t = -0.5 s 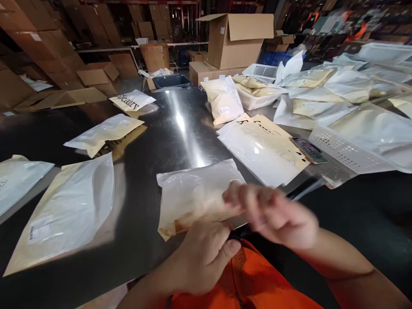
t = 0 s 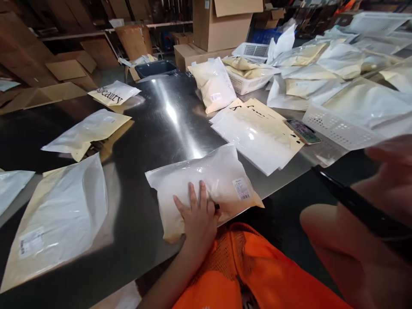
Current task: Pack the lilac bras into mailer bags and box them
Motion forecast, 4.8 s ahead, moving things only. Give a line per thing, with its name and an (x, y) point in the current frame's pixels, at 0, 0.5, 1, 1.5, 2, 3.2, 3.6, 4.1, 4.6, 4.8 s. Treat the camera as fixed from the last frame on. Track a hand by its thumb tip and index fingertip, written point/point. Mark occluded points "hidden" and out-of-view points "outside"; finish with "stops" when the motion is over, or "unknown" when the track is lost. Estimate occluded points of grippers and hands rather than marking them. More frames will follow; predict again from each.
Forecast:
black marker pen: (266, 190) (257, 182) (220, 185) (227, 185) (240, 181) (235, 179) (238, 177) (237, 176) (245, 174) (244, 176)
left hand: (218, 208)/(210, 203) (219, 220)/(214, 213) (216, 223)/(214, 219) (217, 222)/(214, 218) (217, 223)/(214, 216) stops

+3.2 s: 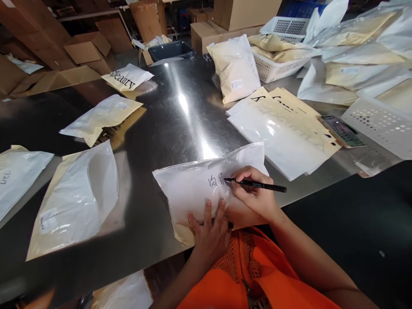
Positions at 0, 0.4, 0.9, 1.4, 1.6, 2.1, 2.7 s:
black marker pen: (256, 185) (259, 183) (258, 181) (267, 179) (266, 182) (291, 194) (253, 226)
right hand: (234, 183)/(237, 182) (238, 182)/(241, 181) (240, 180)/(242, 179) (247, 175)/(249, 174) (249, 177)/(251, 178) (259, 194)/(267, 193) (235, 231)/(234, 229)

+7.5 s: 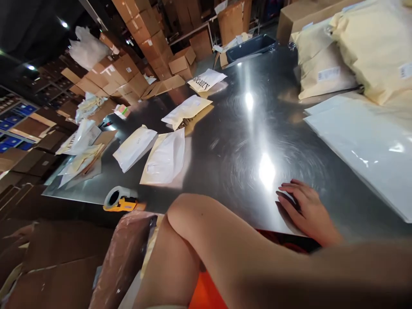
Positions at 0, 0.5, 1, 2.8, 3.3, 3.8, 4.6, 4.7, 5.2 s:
cream-and-white mailer bag: (187, 111) (187, 111) (187, 111) (233, 159) (230, 157) (231, 175) (253, 180) (260, 181) (269, 183)

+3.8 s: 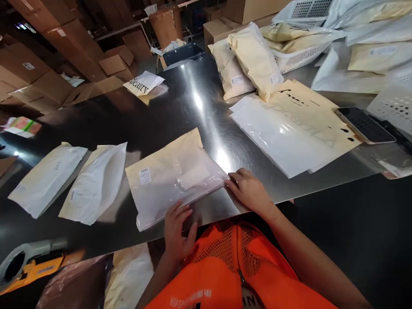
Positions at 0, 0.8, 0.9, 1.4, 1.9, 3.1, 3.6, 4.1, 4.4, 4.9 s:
cream-and-white mailer bag: (175, 179) (194, 179) (199, 177) (207, 178) (216, 184) (202, 176) (199, 179) (195, 177) (195, 173) (195, 173)
lilac bra: hidden hidden hidden hidden (226, 191) hidden hidden (212, 176) (208, 185) (211, 188)
left hand: (191, 222)/(192, 212) (175, 213)/(176, 224) (157, 223)/(158, 235) (204, 202)/(195, 203) (202, 188)/(196, 193) (185, 159)/(186, 165) (199, 186)/(193, 189) (206, 232)/(213, 214) (193, 232)/(193, 232) (196, 192)/(202, 189)
right hand: (229, 179)/(230, 175) (254, 182)/(264, 191) (263, 176)/(272, 184) (235, 183)/(253, 178) (247, 183)/(259, 175) unknown

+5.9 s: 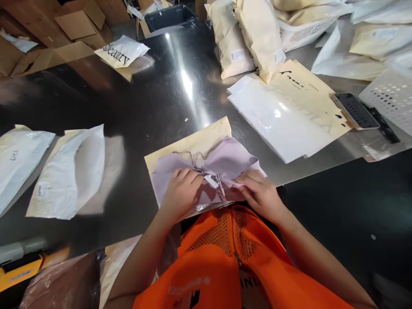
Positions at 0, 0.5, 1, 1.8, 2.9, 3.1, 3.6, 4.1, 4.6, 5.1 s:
lilac bra: (207, 176) (203, 173) (205, 176) (207, 179) (206, 181) (204, 161) (197, 108) (195, 161) (189, 165) (181, 169)
left hand: (196, 182)/(201, 184) (163, 199)/(162, 199) (184, 214)/(175, 219) (203, 213)/(209, 206) unknown
right hand: (238, 184)/(232, 181) (246, 168)/(247, 175) (215, 198)/(211, 194) (218, 205)/(217, 205) (299, 158)/(302, 159) unknown

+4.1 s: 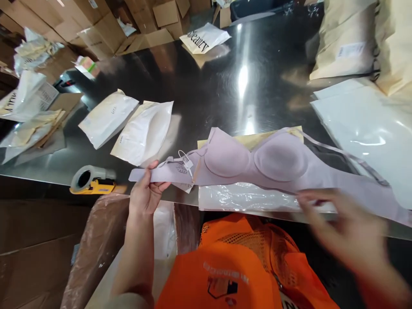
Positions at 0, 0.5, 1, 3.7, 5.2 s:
lilac bra: (252, 161) (250, 163) (244, 163) (257, 179) (289, 144)
left hand: (149, 169)/(156, 163) (146, 175)/(152, 168) (136, 183)/(145, 174) (153, 178)/(148, 181) (229, 214)/(226, 216)

